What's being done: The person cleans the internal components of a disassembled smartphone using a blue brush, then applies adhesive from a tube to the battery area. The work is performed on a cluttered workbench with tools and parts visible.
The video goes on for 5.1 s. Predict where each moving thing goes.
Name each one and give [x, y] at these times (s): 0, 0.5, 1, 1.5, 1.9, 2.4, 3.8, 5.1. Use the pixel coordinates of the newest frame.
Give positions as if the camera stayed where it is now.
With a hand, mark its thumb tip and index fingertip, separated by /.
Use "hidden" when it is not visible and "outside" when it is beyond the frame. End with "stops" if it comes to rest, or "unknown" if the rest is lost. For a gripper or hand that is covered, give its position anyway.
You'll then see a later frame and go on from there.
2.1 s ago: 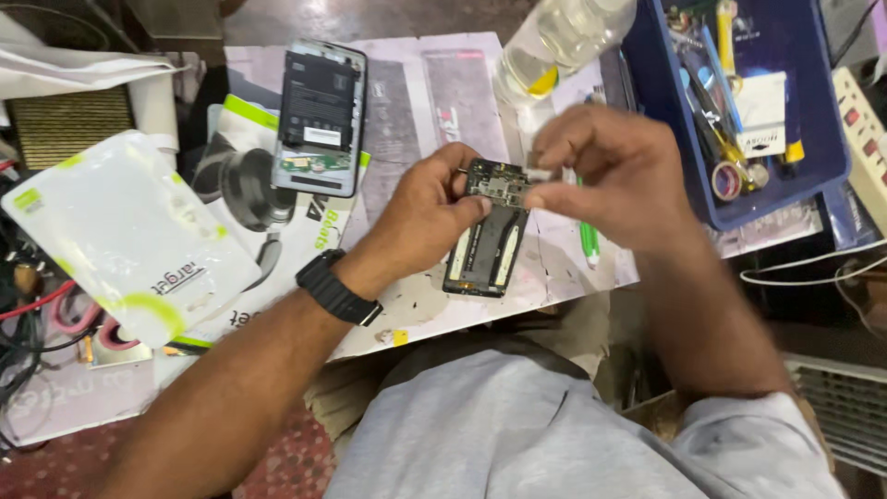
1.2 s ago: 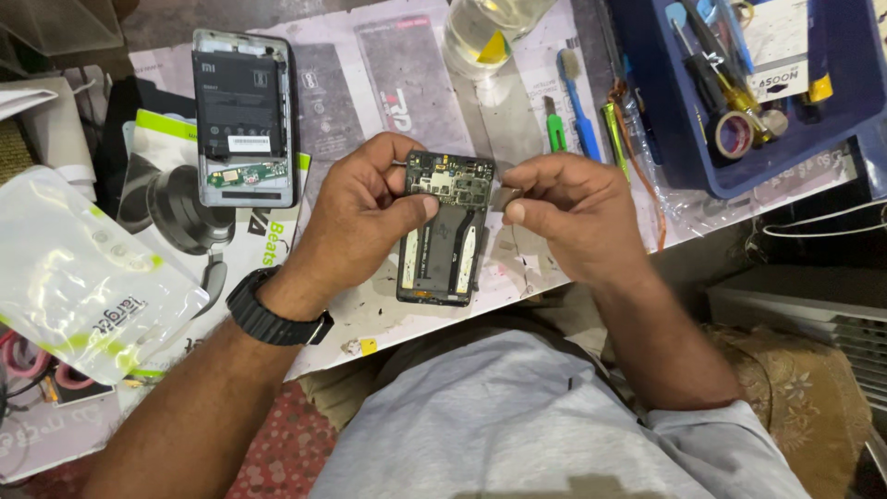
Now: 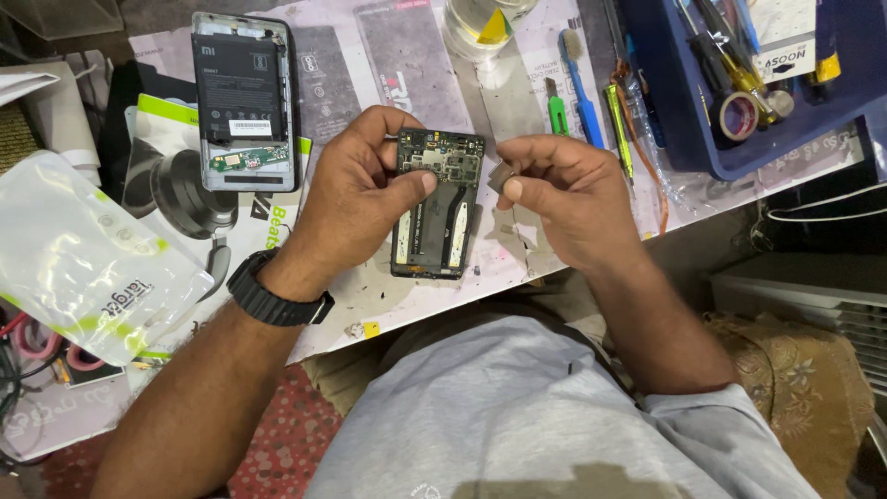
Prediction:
small metal shield plate: [502, 177] [506, 174] [498, 175] [478, 182] [468, 180] [467, 173] [455, 180] [454, 189]
left hand: [431, 179]/[426, 141] [435, 177]/[448, 151] [436, 181]/[443, 142] [434, 188]/[445, 130] [434, 188]/[444, 133] [435, 188]/[443, 132] [438, 187]/[426, 146] [440, 196]/[431, 155]
right hand: [511, 188]/[504, 155] [517, 181]/[515, 163] [512, 186]/[509, 158] [499, 191]/[494, 169] [490, 190]/[488, 168] [487, 182]/[483, 159] [473, 193]/[469, 161] [471, 194]/[480, 149]

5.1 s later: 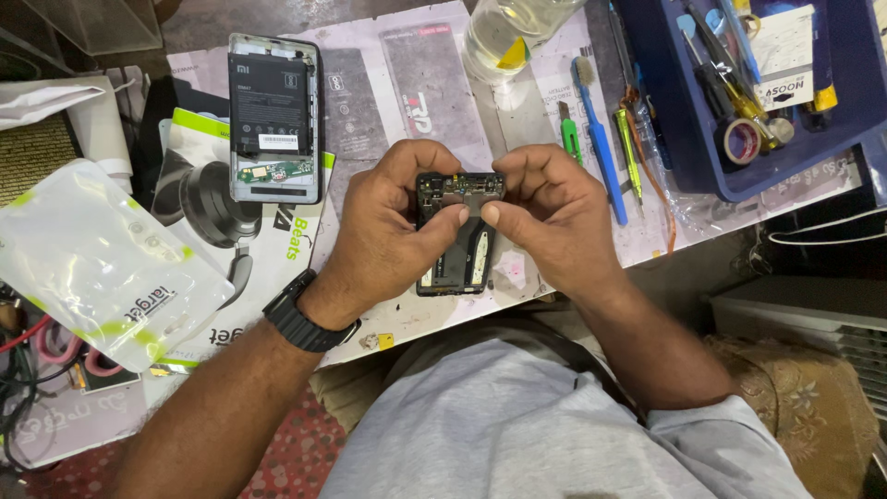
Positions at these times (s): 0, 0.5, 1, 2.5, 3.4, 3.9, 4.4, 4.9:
left hand: [461, 211]/[454, 171] [462, 205]/[452, 173] [465, 205]/[451, 175] [469, 213]/[451, 191] [461, 207]/[447, 192] [468, 214]/[464, 196] [465, 199]/[456, 178] [465, 221]/[460, 187]
right hand: [490, 210]/[500, 166] [493, 213]/[486, 172] [490, 213]/[483, 172] [487, 218]/[482, 199] [481, 205]/[472, 196] [480, 218]/[480, 210] [482, 217]/[477, 196] [484, 248]/[475, 193]

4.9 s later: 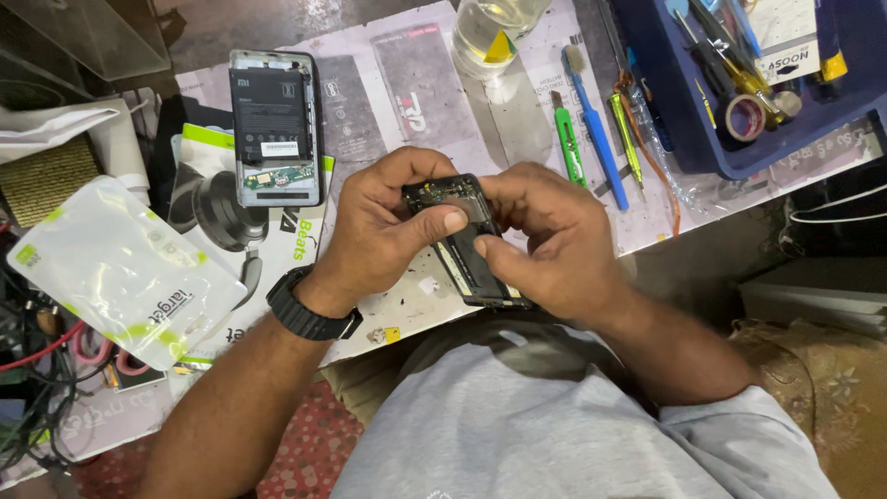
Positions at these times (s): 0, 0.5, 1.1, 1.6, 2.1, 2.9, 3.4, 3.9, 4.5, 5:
black phone chassis with exposed circuit board: [467, 241] [467, 237] [473, 232] [468, 235] [453, 228] [457, 233] [462, 234] [465, 236] [471, 238] [475, 222]
small metal shield plate: [468, 208] [475, 213] [479, 202] [473, 194] [478, 189] [476, 202] [477, 206] hidden hidden hidden
left hand: [461, 218]/[456, 186] [473, 223]/[460, 197] [469, 208]/[469, 183] [460, 194]/[463, 170] [464, 202]/[447, 133] [466, 201]/[456, 179] [464, 202]/[459, 171] [464, 200]/[457, 152] [463, 198]/[456, 158] [458, 201]/[457, 134]
right hand: [481, 243]/[469, 191] [492, 226]/[484, 207] [492, 201]/[489, 196] [488, 194]/[480, 187] [487, 205]/[484, 182] [488, 203]/[485, 196] [485, 194]/[485, 191] [486, 194]/[490, 196] [480, 210]/[489, 205] [482, 198]/[492, 191]

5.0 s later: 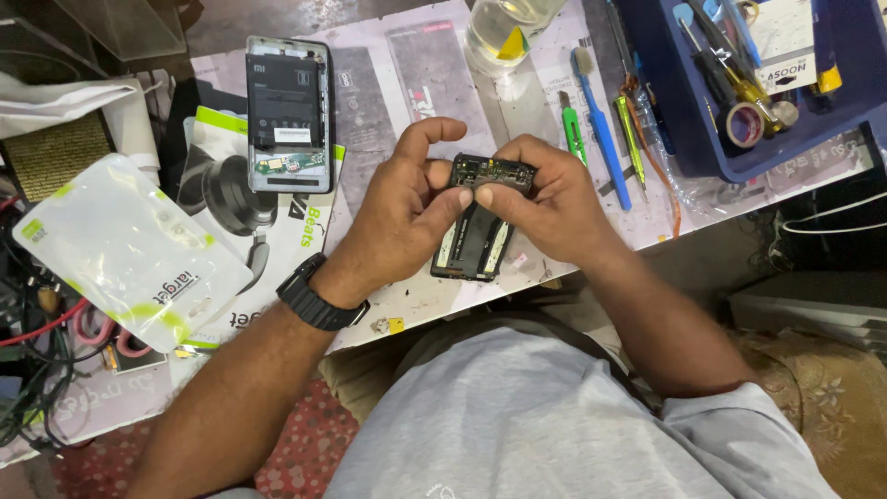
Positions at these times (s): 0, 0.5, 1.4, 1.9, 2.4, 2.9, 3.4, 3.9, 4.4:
black phone chassis with exposed circuit board: [481, 218] [492, 224] [475, 228] [463, 233] stops
left hand: [464, 196]/[465, 132] [460, 189]/[475, 154] [472, 197]/[472, 184] [472, 195]/[465, 183] stops
right hand: [487, 195]/[498, 189] [502, 190]/[503, 184] [488, 193]/[491, 192] [488, 187]/[480, 195] [489, 187]/[485, 198] [469, 201]/[466, 195] [486, 202]/[474, 196] [484, 204]/[476, 204] [490, 224]/[480, 199]

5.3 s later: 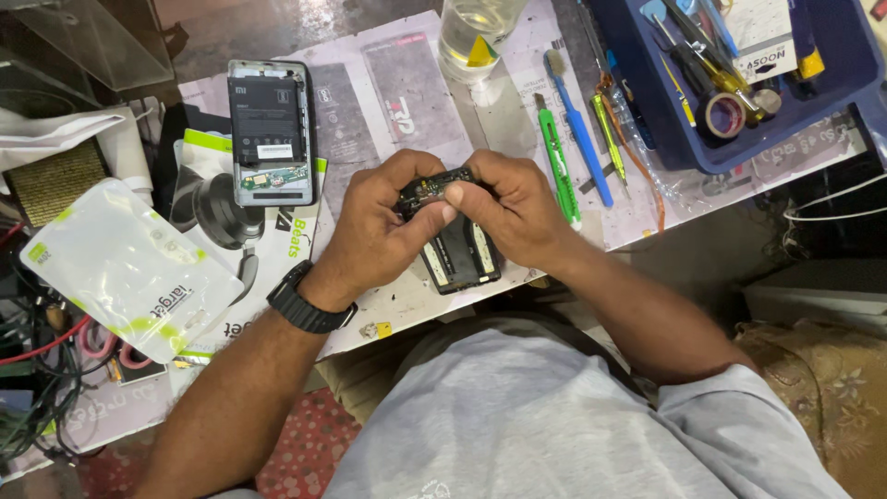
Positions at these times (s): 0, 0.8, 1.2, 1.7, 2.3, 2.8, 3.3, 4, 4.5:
black phone chassis with exposed circuit board: [449, 230] [577, 186] stops
left hand: [451, 209]/[444, 184] [596, 397]/[588, 359] [511, 230]/[496, 241] [523, 187]/[508, 198] [532, 154]/[512, 161] [578, 288]/[550, 281] [640, 423]/[594, 394] [843, 424]/[751, 404] [678, 347]/[628, 357]
right hand: [453, 194]/[465, 206] [548, 195]/[569, 180] [649, 165]/[676, 135] [630, 272]/[648, 237] [632, 264]/[655, 215] [680, 233]/[715, 224] [720, 321]/[730, 315] [656, 256]/[670, 245] [684, 216]/[699, 203]

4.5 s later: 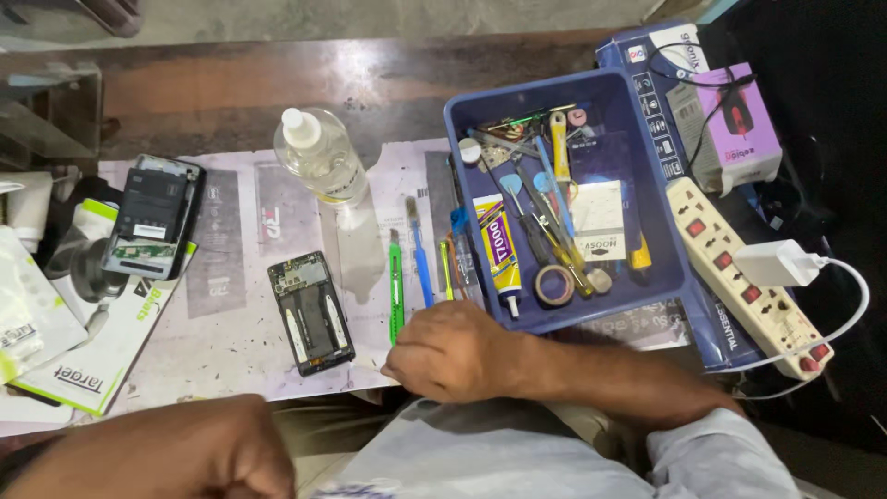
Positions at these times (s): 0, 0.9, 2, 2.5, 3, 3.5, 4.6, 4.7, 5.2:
black phone chassis with exposed circuit board: [310, 312] [251, 330] [285, 321] [302, 311] [302, 311] [302, 311] [269, 322] [278, 314] [287, 311]
clear plastic bottle with yellow label: [323, 159] [323, 159] [372, 136] [364, 130] [364, 130] [364, 130] [364, 130] [364, 130] hidden
left hand: outside [262, 368]/[212, 340] [280, 391]/[258, 353] [294, 382]/[271, 344] [299, 382]/[276, 340] [301, 387]/[276, 347] [267, 398]/[235, 356] [266, 398]/[234, 351] [267, 400]/[205, 336]
right hand: [389, 370]/[401, 360] [288, 347]/[287, 320] [321, 146]/[356, 113] [514, 355]/[513, 276] [533, 345]/[530, 339] [540, 343]/[539, 330] [289, 298]/[280, 268] [291, 293]/[279, 263] [290, 279]/[288, 259]

